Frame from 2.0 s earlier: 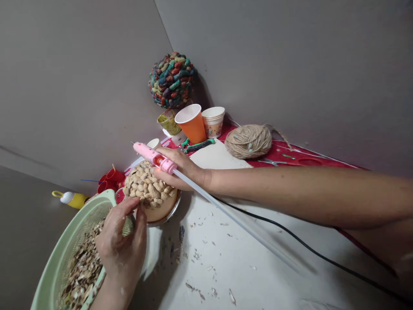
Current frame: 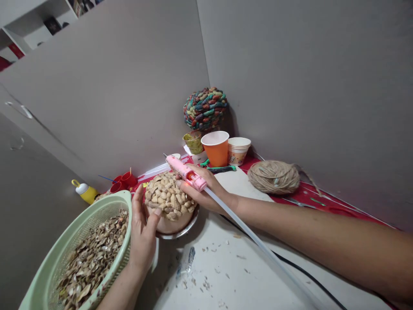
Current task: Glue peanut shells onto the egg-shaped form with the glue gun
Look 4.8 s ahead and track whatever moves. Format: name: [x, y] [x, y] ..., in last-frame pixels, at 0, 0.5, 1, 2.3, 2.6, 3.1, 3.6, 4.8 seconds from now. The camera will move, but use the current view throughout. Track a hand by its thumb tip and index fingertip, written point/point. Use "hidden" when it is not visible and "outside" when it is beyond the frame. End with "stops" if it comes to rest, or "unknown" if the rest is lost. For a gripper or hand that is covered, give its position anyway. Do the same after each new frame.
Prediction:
pink hot glue gun: [187, 173] [186, 174] [186, 173] [187, 173] [188, 174] [189, 174] [187, 174] [200, 206]
right hand: [179, 183]/[179, 180] [178, 184]/[179, 181] [180, 183]/[181, 182] [178, 184]/[182, 183] [177, 184]/[180, 182] [177, 185]/[180, 181] [177, 184]/[179, 181] [193, 225]/[207, 221]

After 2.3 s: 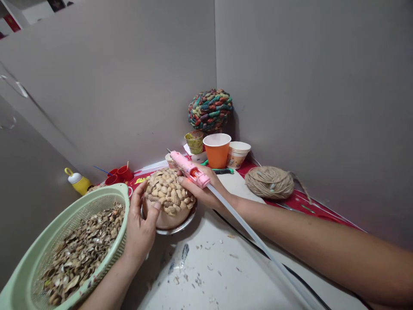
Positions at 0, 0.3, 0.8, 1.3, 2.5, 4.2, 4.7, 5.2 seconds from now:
pink hot glue gun: [190, 170] [190, 170] [191, 171] [190, 170] [203, 202] hidden [196, 204] [196, 174]
right hand: [179, 180]/[183, 179] [179, 180]/[181, 178] [178, 180]/[181, 178] [179, 180]/[180, 177] [194, 220]/[208, 217] unknown

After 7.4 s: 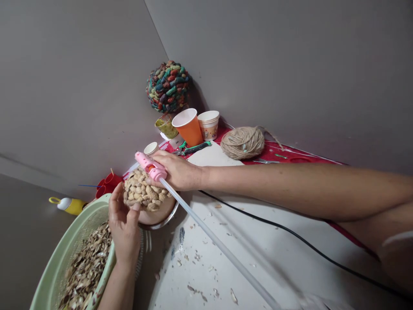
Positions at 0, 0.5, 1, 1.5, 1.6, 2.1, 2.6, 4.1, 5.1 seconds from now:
pink hot glue gun: [150, 167] [150, 168] [151, 169] [151, 168] [151, 169] [151, 168] [152, 167] [155, 131] [156, 129]
left hand: [136, 201]/[121, 183] [137, 200]/[122, 183] [137, 200]/[122, 184] [132, 205]/[121, 184] [135, 204]/[123, 184] [136, 201]/[124, 183] [132, 204]/[123, 184] [214, 287]/[217, 285] [246, 297]/[229, 284]
right hand: [147, 186]/[149, 171] [149, 186]/[150, 172] [150, 187]/[150, 173] [149, 187]/[148, 172] [149, 187]/[149, 172] [149, 185]/[152, 174] [149, 185]/[152, 174] [135, 149]/[148, 151] [132, 144]/[133, 138]

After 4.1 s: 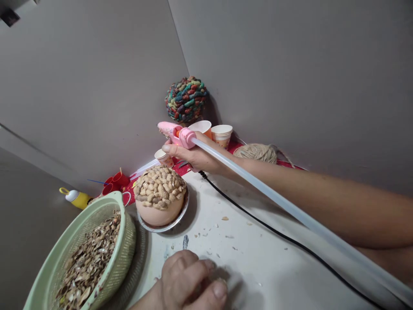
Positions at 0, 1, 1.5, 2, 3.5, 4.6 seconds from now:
pink hot glue gun: [177, 135] [181, 134] [185, 128] [182, 167] [232, 192] [238, 184]
left hand: [221, 293]/[225, 291] outside/[233, 298] outside outside [202, 288]/[219, 278] [168, 230]/[169, 238]
right hand: [158, 149]/[167, 153] [158, 144]/[156, 139] [160, 142]/[163, 150] [153, 170]/[170, 187] [217, 196]/[222, 214] [218, 191]/[227, 209]

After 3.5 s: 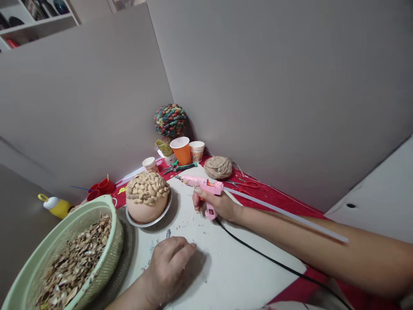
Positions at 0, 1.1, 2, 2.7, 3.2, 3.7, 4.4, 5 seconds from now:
pink hot glue gun: [203, 187] [207, 182] [205, 170] [176, 144] [174, 160] [174, 175] [178, 183] [169, 195]
peanut shell: hidden hidden hidden hidden hidden hidden [80, 243] [149, 213]
left hand: [183, 257]/[195, 247] [156, 222]/[157, 229] [137, 280]/[144, 267] [92, 243]/[89, 240] [75, 241]/[73, 239] [92, 255]/[88, 257] [85, 237]/[84, 233] [149, 212]/[144, 211]
right hand: [193, 189]/[197, 204] [194, 186]/[200, 201] [191, 168]/[193, 174] [164, 140]/[163, 150] [160, 160]/[161, 166] [157, 181]/[165, 194] [157, 204]/[169, 213] [154, 226]/[157, 209]

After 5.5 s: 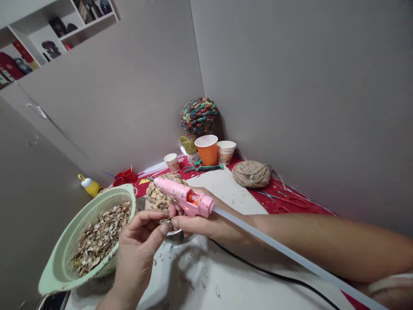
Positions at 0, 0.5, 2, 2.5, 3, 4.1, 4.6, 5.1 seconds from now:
pink hot glue gun: [185, 197] [182, 199] [192, 186] [189, 194] [194, 189] [191, 191] [187, 194] [185, 234]
peanut shell: [166, 222] [165, 232] hidden [132, 225] [170, 211] [173, 212] [174, 217] hidden
left hand: [168, 225]/[161, 216] [167, 234]/[157, 231] [120, 207]/[118, 203] [127, 222]/[126, 214] [171, 212]/[164, 214] [172, 213]/[172, 214] [175, 217]/[170, 216] [175, 214]/[167, 204]
right hand: [172, 237]/[175, 220] [169, 234]/[175, 234] [173, 217]/[185, 218] [167, 221]/[182, 226] [174, 215]/[175, 205] [178, 210]/[184, 208] [177, 214]/[185, 210] [183, 227]/[176, 226]

